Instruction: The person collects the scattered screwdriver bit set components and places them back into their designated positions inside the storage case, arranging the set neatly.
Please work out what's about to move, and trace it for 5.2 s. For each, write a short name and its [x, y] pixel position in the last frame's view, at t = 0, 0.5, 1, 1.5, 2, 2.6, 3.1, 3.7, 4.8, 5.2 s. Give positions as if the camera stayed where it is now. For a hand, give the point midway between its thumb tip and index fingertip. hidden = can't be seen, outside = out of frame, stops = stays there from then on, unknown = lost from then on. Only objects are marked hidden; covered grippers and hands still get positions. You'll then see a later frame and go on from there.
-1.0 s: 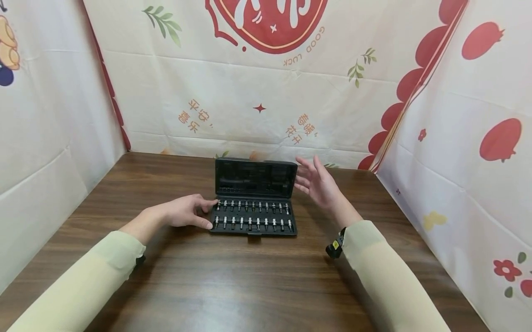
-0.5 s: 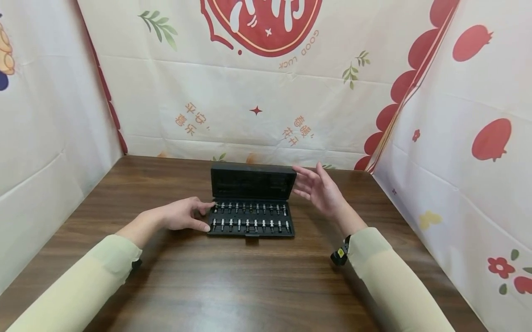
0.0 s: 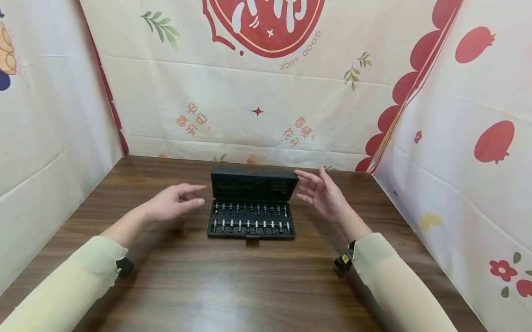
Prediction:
black plastic screwdriver bit case: [252, 205] [253, 205] [253, 207] [252, 212] [251, 213] stops
left hand: [213, 194] [216, 163] [223, 171] [225, 186] [233, 202] [236, 209] [235, 216] [236, 218] [236, 222] unknown
right hand: [315, 169] [316, 173] [310, 179] [302, 198] [295, 202] [292, 213] [290, 218] [289, 220] [261, 225] [261, 225]

